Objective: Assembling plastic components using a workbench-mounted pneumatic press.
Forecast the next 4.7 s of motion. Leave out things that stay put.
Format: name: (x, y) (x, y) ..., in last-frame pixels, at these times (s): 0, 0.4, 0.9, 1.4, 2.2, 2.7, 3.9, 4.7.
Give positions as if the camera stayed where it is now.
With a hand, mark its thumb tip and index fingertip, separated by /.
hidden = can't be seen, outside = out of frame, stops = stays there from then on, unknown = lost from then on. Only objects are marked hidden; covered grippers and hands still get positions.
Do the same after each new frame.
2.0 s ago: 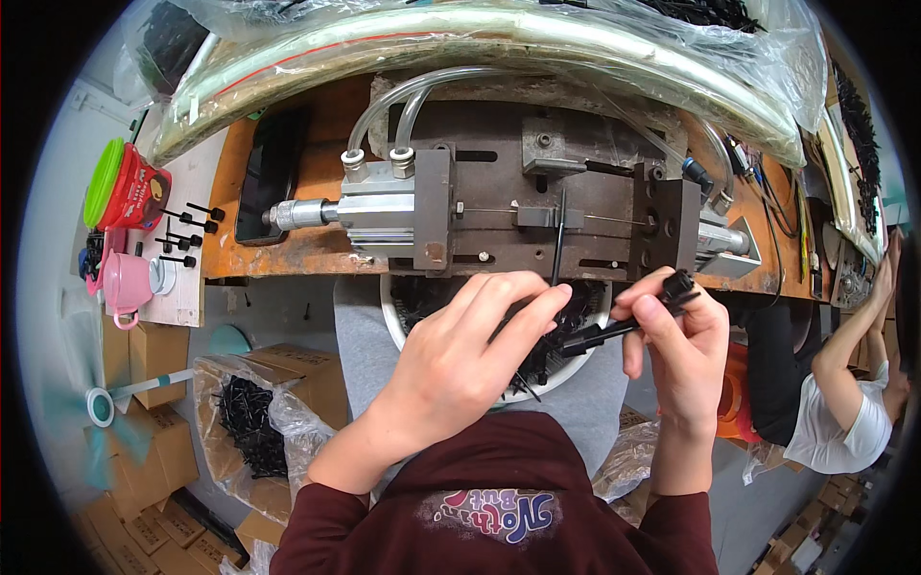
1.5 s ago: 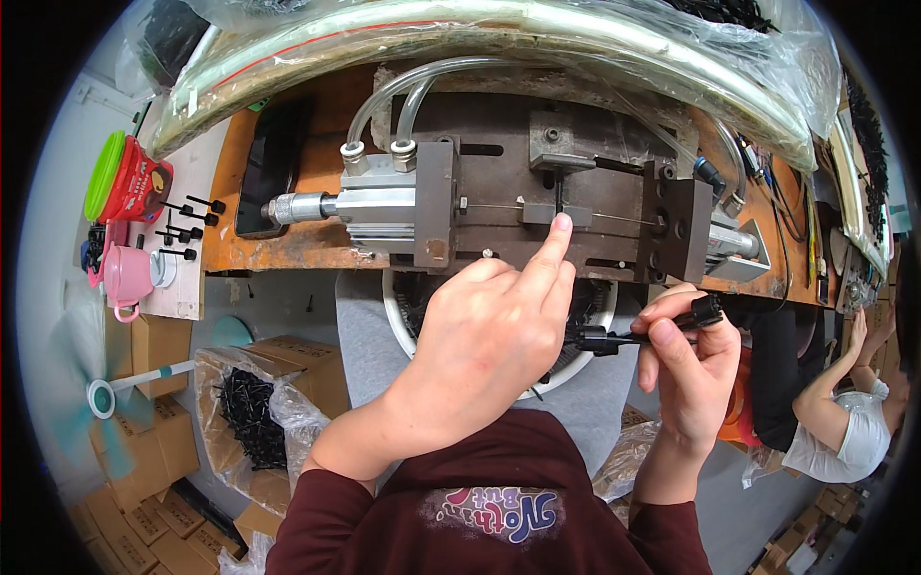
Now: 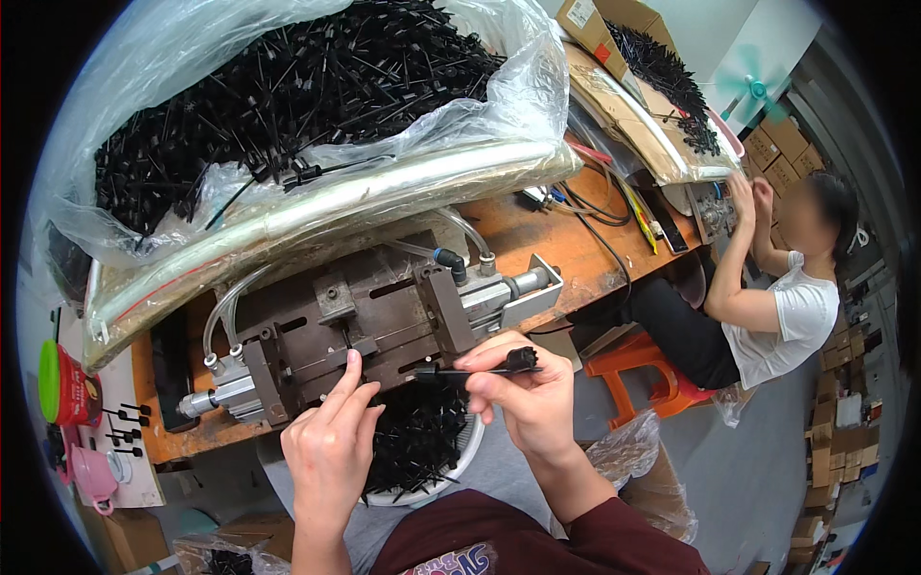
bunch of black plastic stems: (475, 371) (470, 400) hidden hidden hidden hidden hidden hidden
black plastic stem with cap: (350, 342) (353, 361) hidden hidden hidden hidden hidden hidden
black plastic stem with cap: hidden hidden (364, 387) (356, 340) hidden hidden hidden hidden
black plastic stem with cap: hidden hidden (482, 378) (470, 381) (365, 349) (366, 331) hidden hidden
left hand: (374, 413)/(366, 394) (420, 457)/(397, 405) (405, 451)/(378, 428) (386, 408)/(374, 389) (401, 490)/(390, 468) (233, 450)/(228, 447) (243, 470)/(226, 459) (393, 494)/(401, 478)
right hand: (468, 379)/(467, 360) (457, 405)/(453, 401) (545, 346)/(465, 358) (496, 437)/(486, 375) (395, 411)/(388, 395) (396, 392)/(391, 383) (421, 453)/(417, 438) (433, 113)/(417, 94)

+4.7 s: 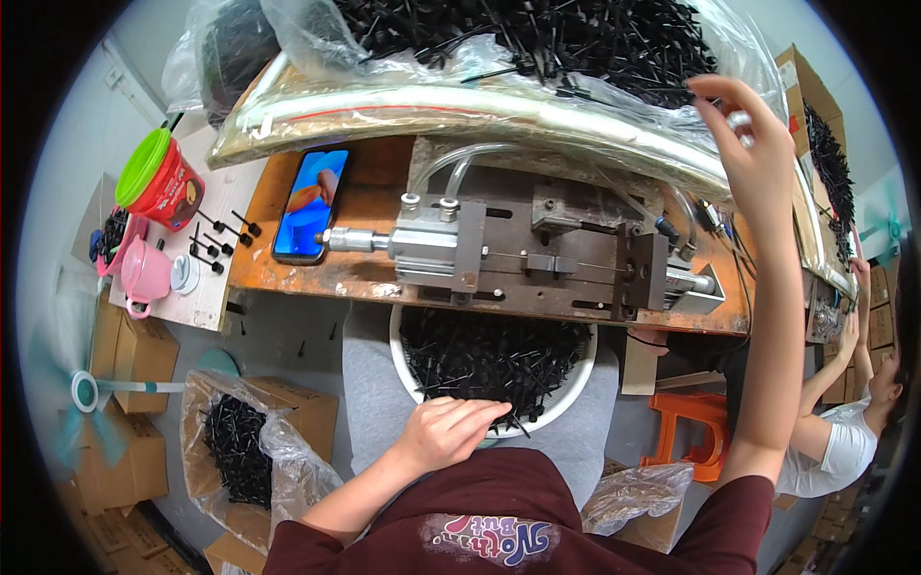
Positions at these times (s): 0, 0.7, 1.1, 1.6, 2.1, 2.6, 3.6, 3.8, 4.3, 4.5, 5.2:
bunch of black plastic stems: hidden hidden (636, 74) (617, 71) (684, 43) (637, 239) (663, 347) (658, 352) (638, 354) (634, 352) hidden
black plastic stem with cap: hidden hidden hidden hidden hidden hidden (540, 279) (551, 276) (552, 263) (552, 263) hidden
left hand: (481, 419)/(503, 407) (485, 436)/(507, 421) (502, 444)/(517, 428) (517, 456)/(525, 429) (516, 455)/(531, 430) (521, 364)/(525, 322) (546, 362)/(546, 328) (546, 348)/(546, 318) (547, 332)/(545, 309) (557, 358)/(567, 315) (544, 335)/(542, 314)
right hand: (705, 111)/(697, 88) (648, 109)/(626, 79) (659, 101)/(659, 79) (629, 90)/(627, 75) (661, 46)/(658, 45) (640, 216)/(639, 202) (654, 341)/(656, 325) (659, 347)/(656, 337) (665, 343)/(642, 337) (660, 335)/(643, 327) (723, 380)/(664, 298)

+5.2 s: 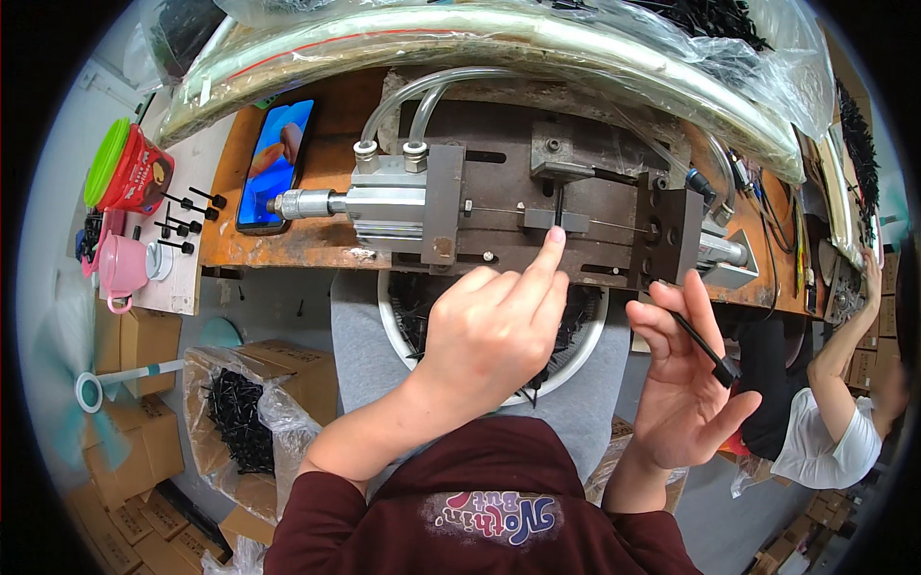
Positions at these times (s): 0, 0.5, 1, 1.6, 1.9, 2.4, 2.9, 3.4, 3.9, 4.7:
black plastic stem with cap: (694, 335) (636, 283) (555, 215) hidden hidden hidden hidden hidden hidden hidden
bunch of black plastic stems: hidden hidden hidden hidden hidden outside outside (679, 237) (715, 261) (615, 328)
black plastic stem with cap: hidden hidden hidden hidden hidden hidden hidden hidden (562, 265) (558, 236)
left hand: (548, 306)/(546, 282) (549, 302)/(551, 277) (524, 411)/(528, 379) (517, 407)/(526, 367) (507, 405)/(509, 372) (504, 407)/(514, 380) (509, 417)/(526, 401) (532, 299)/(539, 222) (550, 359)/(552, 321) (603, 386)/(613, 319)
right hand: (761, 392)/(697, 273) (594, 346)/(623, 319) (550, 299)/(558, 279) (724, 22)/outside (681, 37)/(635, 2) (635, 0)/outside outside (707, 220)/(666, 187) (723, 263)/(708, 226) (606, 323)/(614, 285)

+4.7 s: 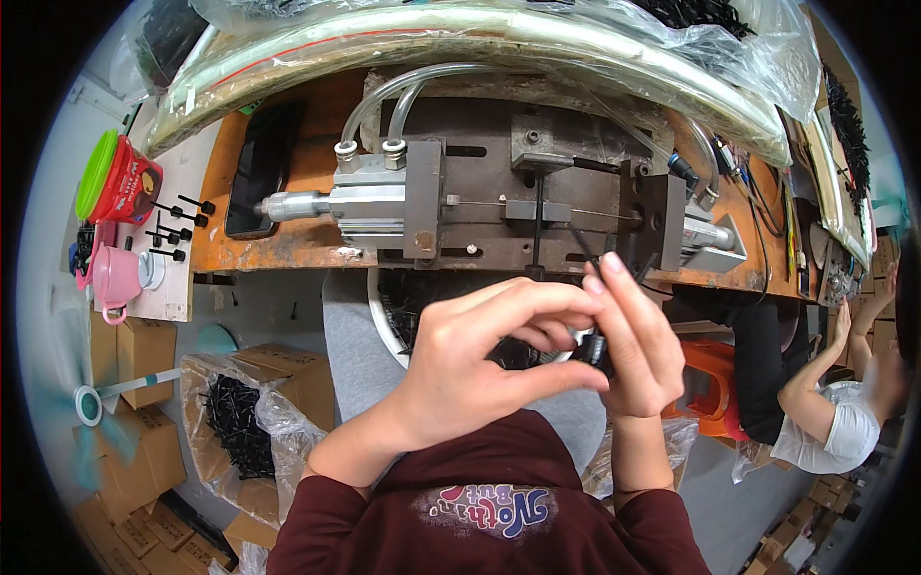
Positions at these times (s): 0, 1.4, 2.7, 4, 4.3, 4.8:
bunch of black plastic stems: (600, 316) (670, 317) hidden hidden hidden hidden
black plastic stem with cap: hidden hidden (659, 332) (528, 236) hidden hidden
left hand: (589, 374)/(596, 307) (544, 332)/(552, 289) (536, 293)/(535, 264) (519, 420)/(529, 374) (517, 432)/(525, 388) (508, 435)/(512, 390)
right hand: (591, 312)/(596, 273) (666, 300)/(655, 255) (634, 417)/(677, 266) (552, 183)/(575, 145) outside outside

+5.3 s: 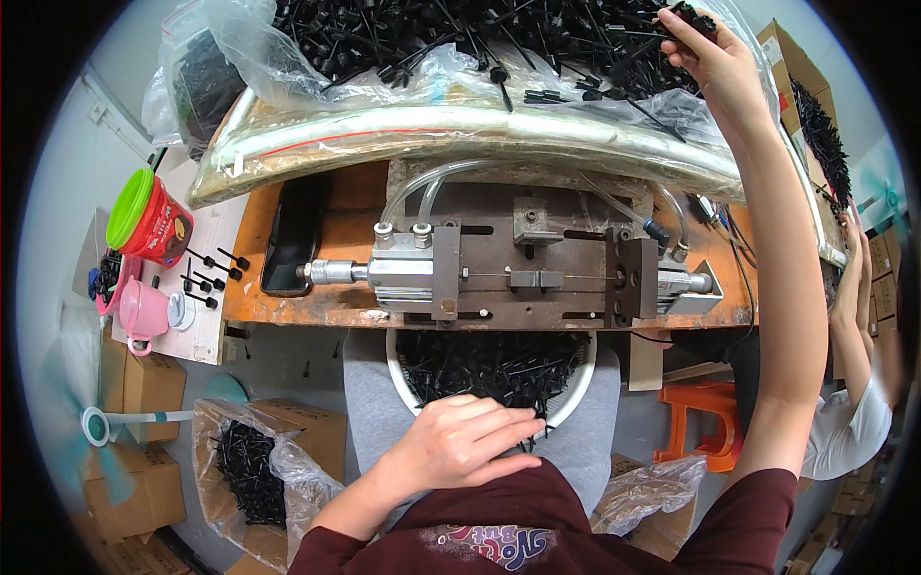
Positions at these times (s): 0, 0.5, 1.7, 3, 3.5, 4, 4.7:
bunch of black plastic stems: (673, 32) (612, 167) (635, 340) (652, 350) (639, 355) (700, 350) (610, 385)
black plastic stem with cap: hidden hidden hidden (538, 275) (537, 331) hidden hidden
black plastic stem with cap: hidden hidden hidden hidden (619, 376) (537, 282) (535, 298)
left hand: (533, 459)/(537, 423) (533, 302)/(492, 201) (533, 345)/(539, 316) (538, 349)/(538, 325) (559, 431)/(579, 412) (528, 354)/(538, 330) (583, 428)/(587, 375)
right hand: (664, 13)/(666, 16) (658, 131)/(634, 127) (665, 330)/(649, 309) (682, 340)/(674, 324) (652, 343)/(644, 330) (714, 356)/(718, 317) (579, 408)/(589, 390)

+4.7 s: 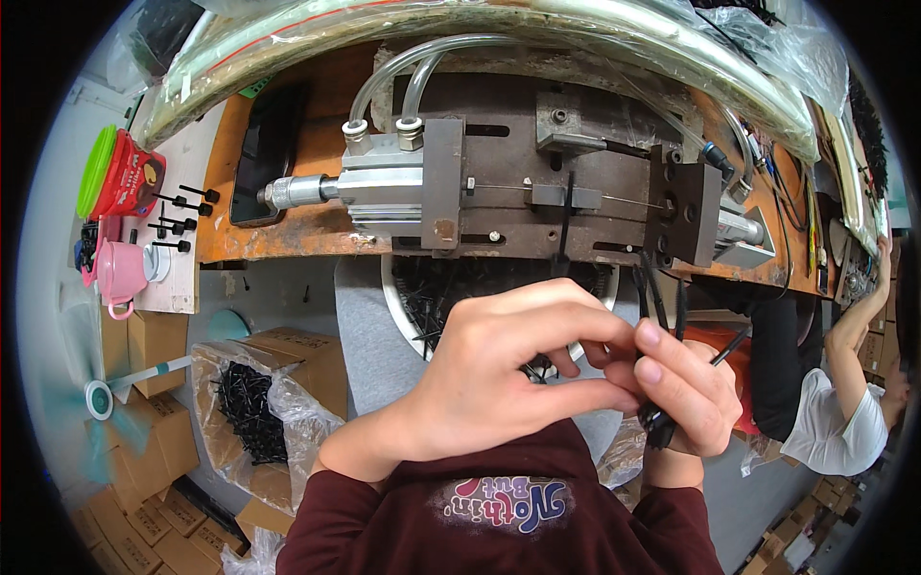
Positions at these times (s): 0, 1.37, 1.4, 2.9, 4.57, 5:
bunch of black plastic stems: (655, 352) (655, 331) (651, 326) hidden hidden hidden
left hand: (614, 401)/(629, 335) (621, 375)/(641, 342) (619, 371)/(639, 336) (583, 362)/(611, 321) (492, 343)/(509, 316) (501, 361)/(503, 345)
right hand: (610, 373)/(631, 359) (671, 348)/(635, 281) (667, 350)/(633, 272) (620, 319)/(627, 284) (569, 374)/(592, 348) (573, 366)/(592, 337)

